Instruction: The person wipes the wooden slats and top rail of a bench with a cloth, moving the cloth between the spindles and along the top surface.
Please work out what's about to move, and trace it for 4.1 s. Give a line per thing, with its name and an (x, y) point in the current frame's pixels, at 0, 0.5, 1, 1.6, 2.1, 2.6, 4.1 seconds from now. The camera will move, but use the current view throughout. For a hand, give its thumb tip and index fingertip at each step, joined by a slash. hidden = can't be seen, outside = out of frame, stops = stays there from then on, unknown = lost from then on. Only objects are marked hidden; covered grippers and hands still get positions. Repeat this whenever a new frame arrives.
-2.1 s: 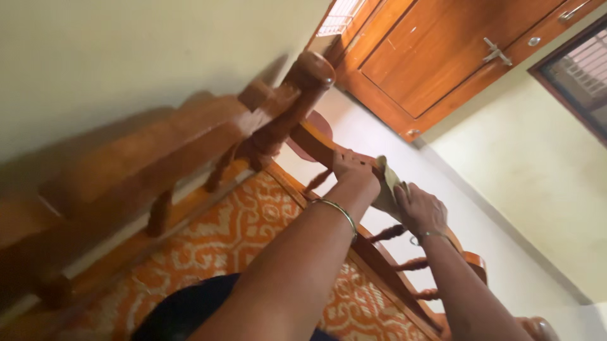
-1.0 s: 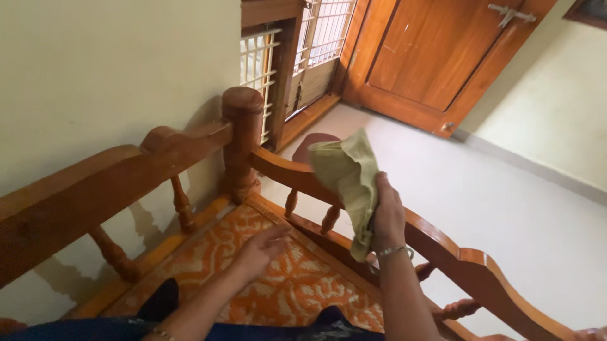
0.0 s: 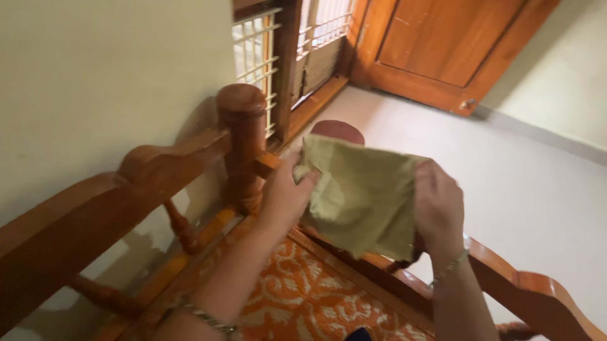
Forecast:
olive green cloth: (358, 197) (340, 190) (323, 175) (306, 177) (321, 185) (297, 175) (309, 177)
left hand: (314, 172)/(304, 155) (339, 174)/(332, 175) (396, 186)/(372, 197) (300, 155)/(294, 164) (330, 154)/(315, 164) (294, 161)/(280, 150) (315, 169)/(289, 172)
right hand: (425, 166)/(410, 182) (390, 184)/(393, 192) (392, 191)/(393, 190) (381, 183)/(387, 192) (385, 183)/(388, 192) (384, 182)/(391, 193) (386, 178)/(390, 190)

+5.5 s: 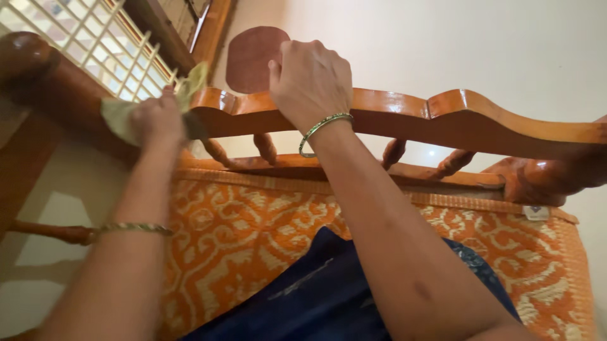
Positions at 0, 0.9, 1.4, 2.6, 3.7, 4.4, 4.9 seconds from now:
olive green cloth: (175, 102) (241, 88) (234, 88) (130, 118) (209, 133) (241, 145) (242, 138)
left hand: (166, 84)/(166, 102) (237, 93)/(223, 75) (222, 74)/(218, 82) (165, 101)/(162, 99) (176, 129)/(210, 118) (263, 145)/(259, 135) (262, 142)/(270, 149)
right hand: (272, 61)/(289, 72) (279, 55)/(294, 72) (275, 57)/(291, 68) (273, 59)/(289, 70) (264, 51)/(279, 63) (273, 49)/(289, 66) (250, 71)/(250, 68)

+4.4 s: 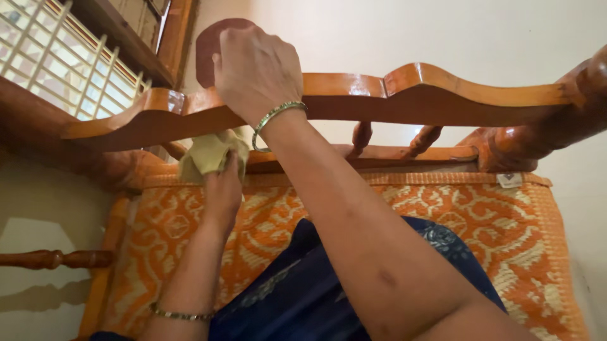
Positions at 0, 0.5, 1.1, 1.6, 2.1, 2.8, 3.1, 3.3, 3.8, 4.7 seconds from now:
olive green cloth: (211, 154) (212, 146) (230, 143) (230, 157) (220, 144) (245, 179) (252, 164) (251, 154) (248, 150) (270, 155)
left hand: (233, 151)/(229, 141) (232, 147)/(243, 153) (249, 154)/(254, 153) (263, 165)/(269, 168) (252, 146)/(257, 142) (288, 195)/(280, 191) (260, 220)/(250, 188) (222, 232)/(215, 206) (210, 209)/(202, 194) (213, 203)/(212, 193)
right hand: (219, 53)/(239, 68) (192, 79)/(193, 76) (269, 133)/(263, 127) (243, 125)/(240, 118) (242, 115)/(240, 117) (244, 172)/(256, 150) (272, 143)/(273, 136) (282, 142)/(286, 123) (230, 167)/(253, 120) (254, 171)/(270, 134)

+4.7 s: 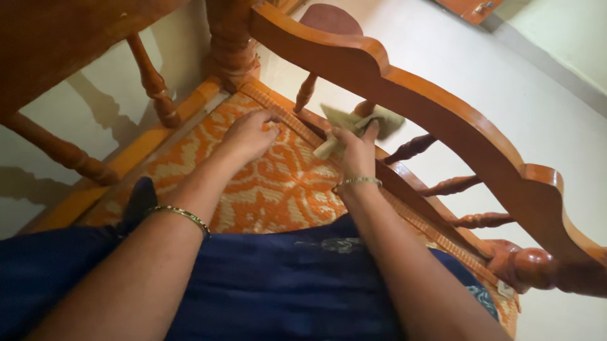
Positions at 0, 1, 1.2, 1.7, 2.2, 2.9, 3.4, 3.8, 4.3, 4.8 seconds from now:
olive green cloth: (356, 125) (351, 107) (356, 117) (322, 110) (313, 96) (294, 95) (302, 95) (298, 96) (302, 91) (284, 93)
left hand: (278, 128)/(276, 120) (275, 121)/(278, 111) (276, 116)/(276, 109) (275, 115)/(278, 113) (274, 117)/(275, 110) (264, 107)/(263, 91) (263, 110)/(266, 94) (258, 113)/(262, 97) (258, 113)/(256, 95) (255, 106)/(258, 90)
right hand: (338, 128)/(364, 109) (334, 114)/(374, 89) (351, 119)/(367, 116) (293, 139)/(302, 117) (311, 88)/(320, 78) (267, 112)/(311, 90) (285, 96)/(316, 76) (282, 88)/(304, 75) (285, 82)/(314, 66) (281, 131)/(300, 84)

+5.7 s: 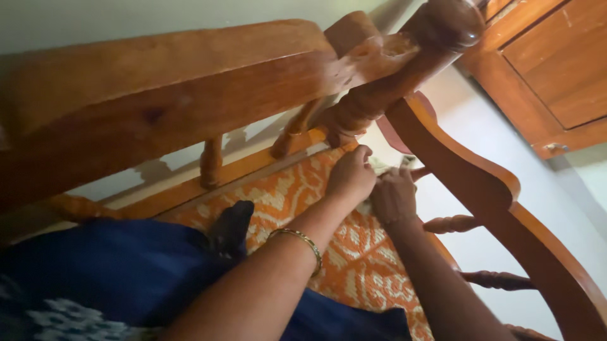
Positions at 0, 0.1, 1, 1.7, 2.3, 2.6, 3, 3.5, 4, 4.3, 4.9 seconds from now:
olive green cloth: (385, 169) (388, 167) (510, 119) (418, 132) (427, 131) (424, 133) (430, 127) (426, 96) (453, 147) (461, 157) (410, 153)
left hand: (367, 163)/(368, 150) (367, 165)/(368, 153) (409, 136)/(418, 115) (342, 55)/(332, 38) (366, 90)/(367, 51) (351, 102)/(356, 42) (312, 38)/outside outside (309, 25)/outside (297, 57)/(271, 3) (309, 70)/(269, 25)
right hand: (376, 189)/(381, 188) (369, 187)/(373, 183) (502, 154)/(496, 141) (412, 172)/(436, 130) (413, 169)/(437, 143) (420, 157)/(427, 140) (436, 148)/(441, 140) (425, 113)/(440, 113) (463, 161)/(470, 142) (476, 170)/(470, 162) (410, 184)/(432, 136)

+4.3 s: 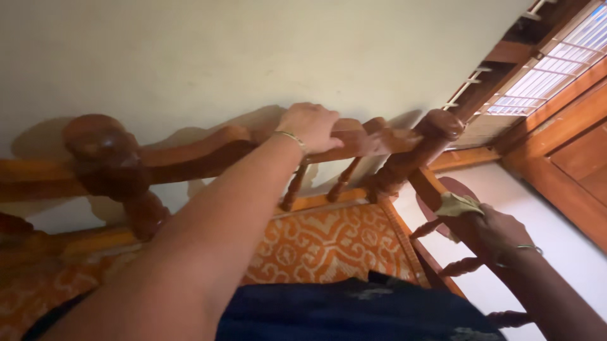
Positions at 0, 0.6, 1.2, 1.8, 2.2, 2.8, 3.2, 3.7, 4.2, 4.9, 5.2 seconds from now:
olive green cloth: (458, 206) (423, 207) (417, 187) (385, 170) (373, 171) (397, 159) (402, 167) (502, 179) (470, 125) (469, 139) (475, 140)
left hand: (339, 145)/(328, 126) (343, 149)/(327, 134) (348, 152)/(324, 140) (353, 140)/(331, 132) (385, 138)/(369, 125) (399, 126)/(383, 137) (412, 148)/(392, 147) (368, 133)/(359, 131) (370, 127)/(335, 142) (371, 124)/(339, 134) (370, 124)/(336, 135)
right hand: (467, 212)/(470, 211) (427, 229)/(438, 195) (429, 202)/(442, 198) (410, 155)/(391, 159) (393, 163)/(367, 172) (422, 165)/(407, 169) (403, 169)/(396, 172) (502, 176)/(493, 174) (426, 134)/(434, 120) (422, 125)/(423, 119) (434, 111)/(435, 106)

